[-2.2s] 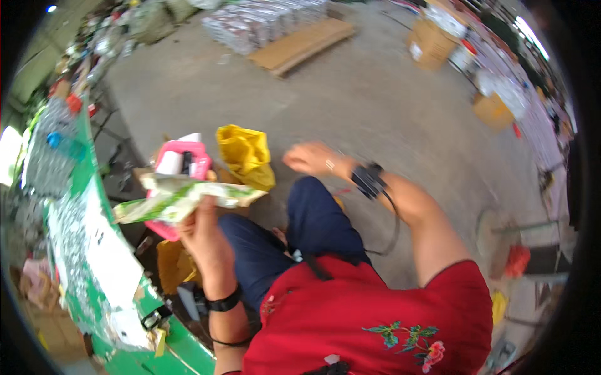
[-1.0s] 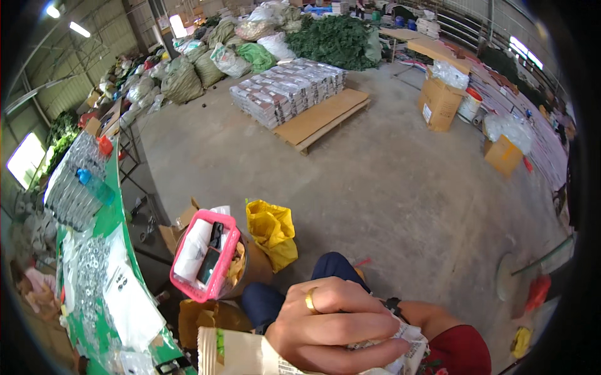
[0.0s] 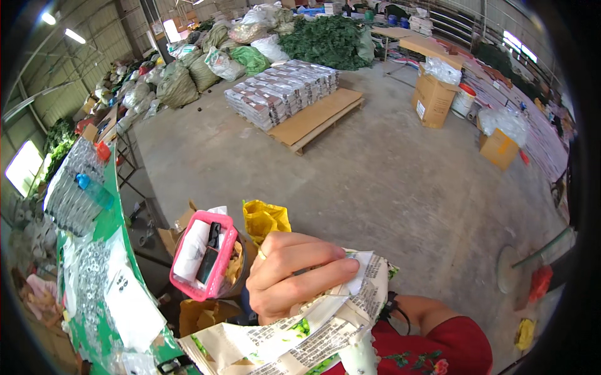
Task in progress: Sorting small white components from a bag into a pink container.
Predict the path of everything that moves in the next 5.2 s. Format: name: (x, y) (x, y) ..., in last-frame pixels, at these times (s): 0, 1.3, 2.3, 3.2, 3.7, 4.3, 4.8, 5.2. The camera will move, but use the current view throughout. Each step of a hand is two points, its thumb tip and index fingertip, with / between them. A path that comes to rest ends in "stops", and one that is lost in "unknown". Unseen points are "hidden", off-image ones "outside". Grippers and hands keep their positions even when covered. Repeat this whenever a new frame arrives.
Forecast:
ice pop in a white and green wrapper: (310, 333) (283, 220) (297, 341) (288, 332) (281, 213) (274, 279) (281, 301) (277, 298)
left hand: (363, 283)/(354, 261) (301, 231)/(303, 221) (351, 312)/(354, 295) (339, 295)/(336, 276) (300, 226)/(303, 220) (326, 273)/(322, 257) (337, 293)/(334, 272) (334, 289)/(333, 272)

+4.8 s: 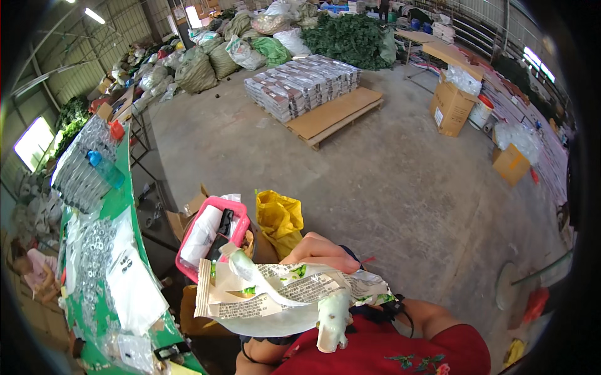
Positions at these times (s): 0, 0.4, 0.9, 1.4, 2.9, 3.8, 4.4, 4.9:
ice pop in a white and green wrapper: (296, 295) (292, 293) (296, 335) (303, 340) (291, 318) (337, 341) (323, 318) (311, 218)
left hand: (354, 290)/(351, 269) (351, 285)/(351, 268) (359, 311)/(362, 294) (368, 305)/(370, 290) (350, 294)/(350, 275) (391, 307)/(403, 294) (386, 288)/(393, 263) (333, 232)/(334, 218)

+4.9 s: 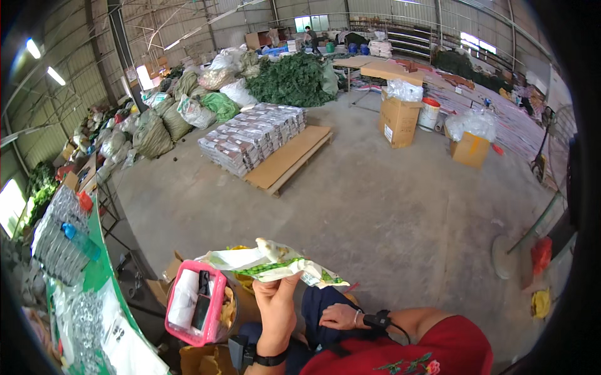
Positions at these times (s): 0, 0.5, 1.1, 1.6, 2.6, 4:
ice pop in a white and green wrapper: (275, 264) (270, 240) (257, 282) (270, 368) outside (252, 342)
left hand: (298, 272)/(296, 260) (288, 260)/(291, 255) (283, 293)/(288, 283) (324, 345)/(333, 335) (330, 355)/(333, 347) (303, 332)/(312, 320)

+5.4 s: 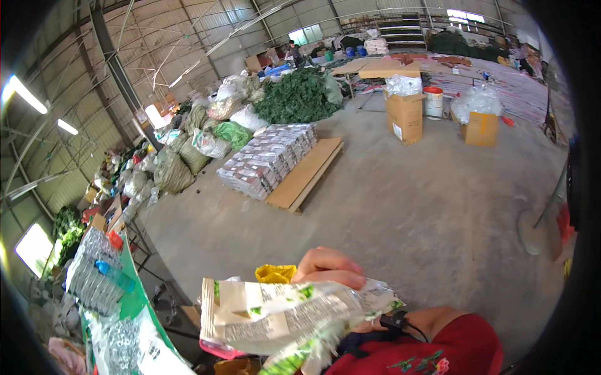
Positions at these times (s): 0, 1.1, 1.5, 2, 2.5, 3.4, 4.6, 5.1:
ice pop in a white and green wrapper: (296, 317) (292, 307) (284, 312) (281, 308) (286, 317) (284, 331) (281, 372) (288, 351)
left hand: (369, 297)/(362, 281) (339, 304)/(348, 298) (329, 313)/(341, 299) (327, 307)/(339, 294) (329, 311)/(338, 301) (333, 317)/(342, 301) (350, 357)/(355, 351) (335, 325)/(336, 306)
right hand: (346, 316)/(345, 317) (350, 333)/(345, 324) (354, 334)/(351, 327) (355, 335)/(351, 328) (356, 335)/(352, 328) (357, 332)/(353, 326) (350, 331)/(351, 331) (354, 327)/(353, 326)

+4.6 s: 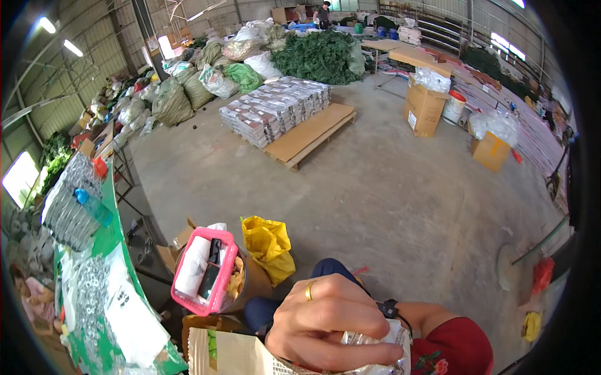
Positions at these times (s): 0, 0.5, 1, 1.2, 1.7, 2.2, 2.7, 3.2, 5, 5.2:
ice pop in a white and green wrapper: (296, 367) (299, 337) (300, 320) (290, 237) (289, 218) (290, 345) (298, 348) (300, 344) (279, 251) (275, 250)
left hand: (379, 352)/(392, 347) (359, 311)/(366, 289) (360, 293)/(359, 271) (321, 247)/(320, 235) (304, 234)/(305, 224) (342, 314)/(334, 297) (353, 317)/(353, 297) (361, 309)/(354, 287) (300, 253)/(288, 239) (295, 252)/(287, 240)

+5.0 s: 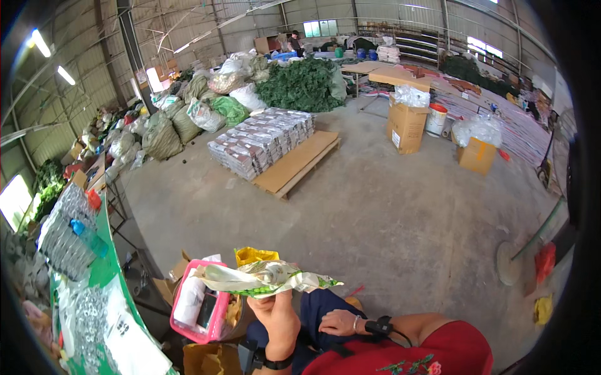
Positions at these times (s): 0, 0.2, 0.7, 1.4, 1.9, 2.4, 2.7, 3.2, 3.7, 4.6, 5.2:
ice pop in a white and green wrapper: (268, 279) (265, 278) (261, 271) (260, 269) (262, 271) (262, 270) (262, 270) (262, 269) (263, 269) (258, 267) (255, 314)
left hand: (288, 280)/(275, 268) (283, 279)/(275, 268) (280, 274)/(277, 265) (279, 274)/(277, 267) (280, 275)/(278, 268) (282, 275)/(280, 269) (282, 275)/(280, 268) (283, 275)/(281, 267) (284, 274)/(281, 267) (276, 272)/(274, 264) (299, 292)/(282, 275)

